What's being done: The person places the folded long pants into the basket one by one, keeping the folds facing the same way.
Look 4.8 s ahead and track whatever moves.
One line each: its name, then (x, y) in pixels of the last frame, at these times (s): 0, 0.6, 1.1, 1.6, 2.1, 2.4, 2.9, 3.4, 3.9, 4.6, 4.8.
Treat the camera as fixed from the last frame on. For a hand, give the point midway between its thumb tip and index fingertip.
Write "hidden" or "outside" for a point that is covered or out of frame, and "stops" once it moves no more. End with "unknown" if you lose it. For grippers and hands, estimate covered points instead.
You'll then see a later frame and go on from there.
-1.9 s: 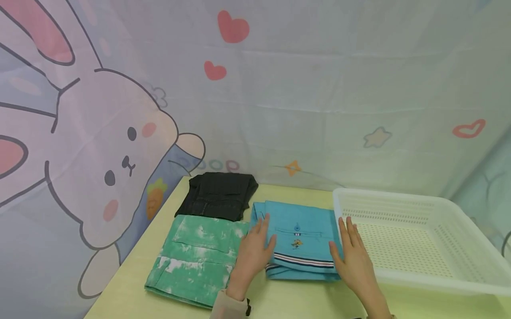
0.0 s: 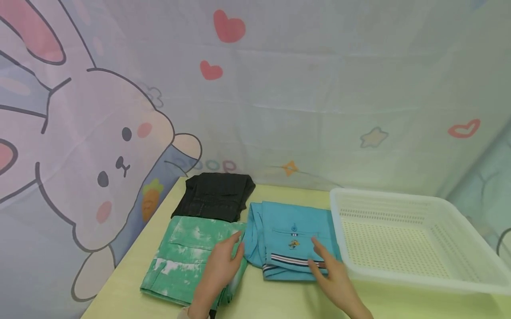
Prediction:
left hand: (243, 232) (233, 235) (223, 238) (193, 239) (179, 237) (172, 236) (165, 236) (169, 237) (171, 235) (173, 230) (173, 229)
right hand: (305, 242) (301, 245) (293, 249) (287, 253) (281, 255) (278, 254) (271, 251) (266, 254) (258, 256) (252, 254) (250, 253)

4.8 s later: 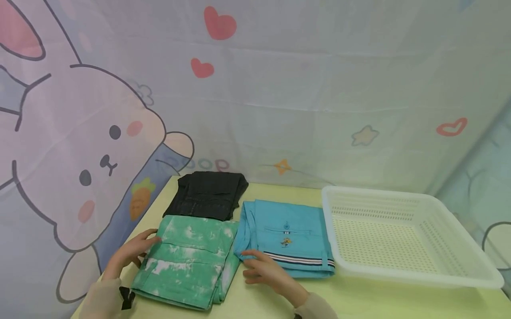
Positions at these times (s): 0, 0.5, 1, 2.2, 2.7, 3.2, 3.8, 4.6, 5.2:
right hand: (242, 252) (237, 250) (235, 249) (237, 248) (235, 247) (236, 245) (236, 247) (233, 244) (231, 243)

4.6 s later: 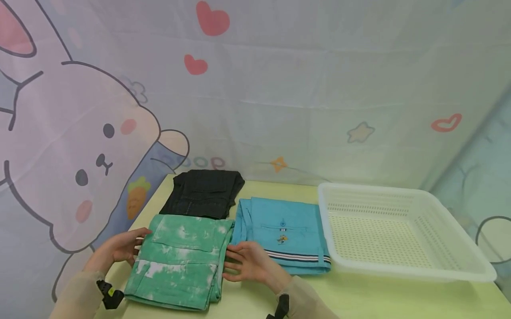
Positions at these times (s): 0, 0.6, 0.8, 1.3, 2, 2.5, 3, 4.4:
folded green and white tie-dye pants: (181, 259) (181, 259) (180, 259) (178, 258) (176, 260) (174, 261) (175, 260) (201, 249)
left hand: (157, 230) (160, 230) (159, 230) (156, 226) (153, 228) (150, 229) (148, 227) (172, 220)
right hand: (229, 242) (227, 241) (227, 242) (225, 243) (222, 244) (222, 244) (224, 243) (246, 230)

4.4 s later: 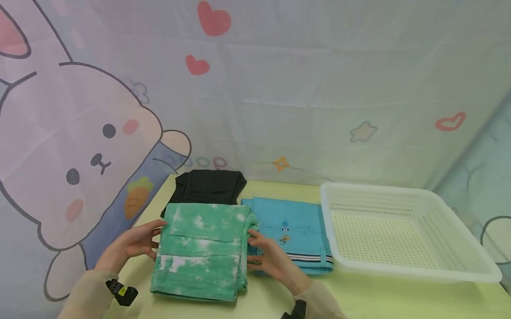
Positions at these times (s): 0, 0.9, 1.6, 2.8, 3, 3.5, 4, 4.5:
folded green and white tie-dye pants: (204, 249) (226, 248) (232, 250) (254, 243) (256, 244) (266, 240) (276, 238) (286, 238)
left hand: (175, 219) (192, 220) (196, 220) (217, 217) (220, 218) (225, 213) (230, 216) (239, 212)
right hand: (248, 230) (268, 228) (273, 232) (296, 226) (298, 227) (308, 226) (318, 222) (331, 222)

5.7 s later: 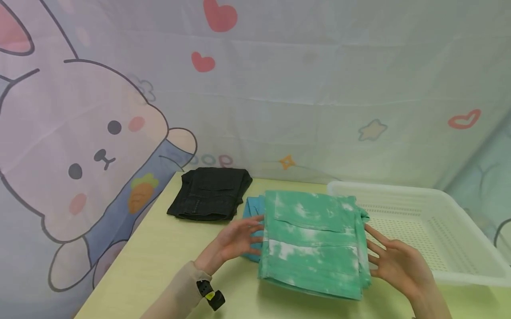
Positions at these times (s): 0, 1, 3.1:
folded green and white tie-dye pants: (315, 243) (340, 245) (382, 237)
left hand: (260, 215) (277, 219) (317, 211)
right hand: (363, 227) (390, 229) (425, 222)

